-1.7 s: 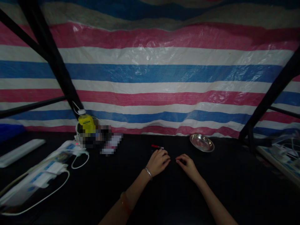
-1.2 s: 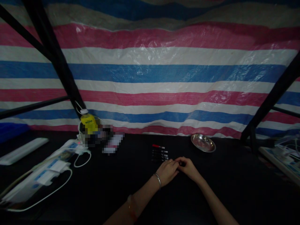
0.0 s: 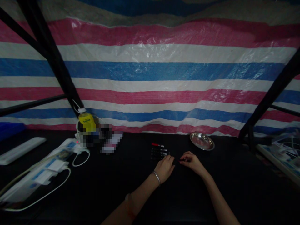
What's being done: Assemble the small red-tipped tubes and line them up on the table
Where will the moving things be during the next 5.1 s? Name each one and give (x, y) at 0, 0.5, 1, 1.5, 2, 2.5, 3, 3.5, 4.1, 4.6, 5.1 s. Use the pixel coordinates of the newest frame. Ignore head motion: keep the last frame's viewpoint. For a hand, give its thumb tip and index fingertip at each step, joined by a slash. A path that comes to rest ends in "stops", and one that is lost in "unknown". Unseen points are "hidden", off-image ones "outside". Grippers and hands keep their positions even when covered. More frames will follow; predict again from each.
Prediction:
small red cap: hidden (181, 160) (178, 157) (179, 153) (176, 155) (175, 156) (174, 158) (174, 158) (175, 158) (177, 159) (177, 156)
left hand: (174, 166)/(175, 160) (175, 167)/(174, 157) (176, 167)/(176, 158) (176, 167)/(176, 160) (173, 165)/(174, 155) (171, 162)/(176, 157) (173, 164)/(175, 164) (174, 164)/(175, 166) (172, 159)/(175, 160) (176, 161)/(178, 162) (176, 159)/(176, 155)
right hand: (180, 162)/(181, 160) (180, 161)/(181, 160) (178, 159)/(177, 159) (180, 154)/(180, 155) (175, 156)/(175, 156) (176, 156)/(176, 158) (174, 159)/(175, 160) (176, 159)/(175, 158) (177, 158)/(175, 158) (178, 159)/(176, 158) (178, 155)/(177, 157)

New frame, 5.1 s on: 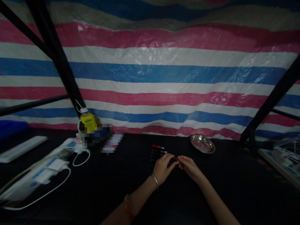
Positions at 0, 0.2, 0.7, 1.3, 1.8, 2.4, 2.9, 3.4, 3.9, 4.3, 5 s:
small red cap: (178, 159) (179, 154) (174, 145) (174, 146) (173, 145) (172, 146) (172, 146) (173, 145) (169, 148) (170, 147) (171, 146)
left hand: (176, 162)/(176, 158) (166, 153)/(166, 149) (150, 146)/(149, 140) (155, 147)/(155, 144) (156, 148)/(154, 144) (157, 148)/(154, 144) (154, 145)/(155, 142) (153, 144)/(155, 142) (156, 145)/(158, 143) stops
right hand: (179, 158)/(177, 160) (182, 153)/(179, 154) (174, 144)/(173, 146) (174, 145)/(173, 146) (173, 145)/(171, 146) (172, 145)/(171, 147) (173, 145)/(172, 147) (173, 145)/(172, 146) (171, 147)/(172, 148) (172, 147)/(173, 146) (172, 146)/(174, 145)

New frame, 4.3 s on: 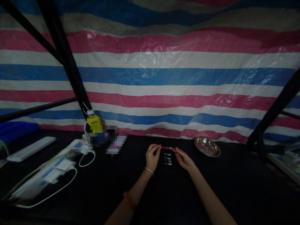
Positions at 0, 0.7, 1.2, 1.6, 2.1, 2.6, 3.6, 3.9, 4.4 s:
left hand: (160, 147)/(162, 146) (160, 147)/(162, 146) (164, 150)/(165, 148) (166, 151)/(165, 146) (162, 149)/(163, 148) (158, 150)/(160, 149) (155, 147)/(157, 146) (156, 146)/(156, 144) (158, 146)/(156, 142)
right hand: (175, 150)/(177, 149) (176, 149)/(178, 148) (177, 146)/(176, 145) (169, 144)/(169, 138) (170, 141)/(171, 138) (170, 149)/(170, 149) (121, 200)/(117, 182) (119, 194)/(119, 188) (127, 198)/(119, 180)

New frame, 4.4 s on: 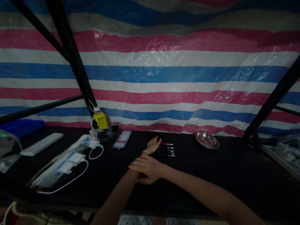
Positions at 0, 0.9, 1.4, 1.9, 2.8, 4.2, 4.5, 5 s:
right hand: (137, 183)/(128, 168) (177, 143)/(176, 139) (176, 145)/(175, 144) (175, 146)/(176, 148) (169, 157)/(170, 155) stops

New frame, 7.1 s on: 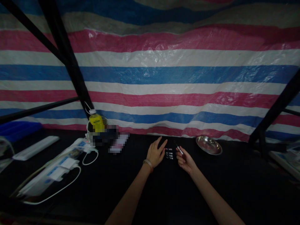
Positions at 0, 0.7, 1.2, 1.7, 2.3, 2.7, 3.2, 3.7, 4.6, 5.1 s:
black pen-like tube: (179, 148) (175, 157) (175, 156) (170, 159) (169, 161) (169, 162) stops
left hand: (164, 149)/(166, 140) (176, 158)/(174, 155) (175, 157)/(172, 154) (173, 162)/(171, 159) (173, 163)/(172, 160) (173, 163)/(172, 161) (171, 163)/(173, 161) (170, 155)/(170, 155) (160, 145)/(160, 147) (160, 145)/(160, 147)
right hand: (180, 147)/(177, 149) (174, 155)/(175, 159) (177, 155)/(175, 157) (184, 152)/(182, 146) (182, 148)/(181, 145) (181, 148)/(179, 147) (183, 150)/(181, 149) (183, 151)/(180, 148) (172, 158)/(170, 155) (172, 158)/(171, 156)

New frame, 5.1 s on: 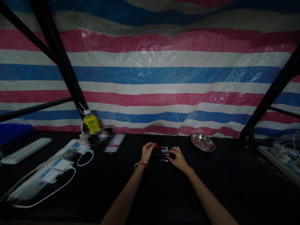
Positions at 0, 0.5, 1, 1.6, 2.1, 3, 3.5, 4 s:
black pen-like tube: (161, 154) (160, 149) (173, 140) (167, 146) (163, 151) (169, 163) (165, 152) (164, 151)
left hand: (156, 144)/(156, 146) (154, 142)/(155, 144) (152, 142)/(153, 143) (158, 145)/(156, 139) (166, 152)/(164, 151) (175, 169)/(174, 163) (169, 152)/(169, 152) (164, 150)/(165, 149)
right hand: (167, 157)/(166, 154) (168, 151)/(167, 150) (175, 145)/(174, 145) (171, 148)/(170, 150) (169, 151)/(167, 151) (177, 144)/(177, 145) (179, 146)/(178, 146) (177, 149)/(174, 148)

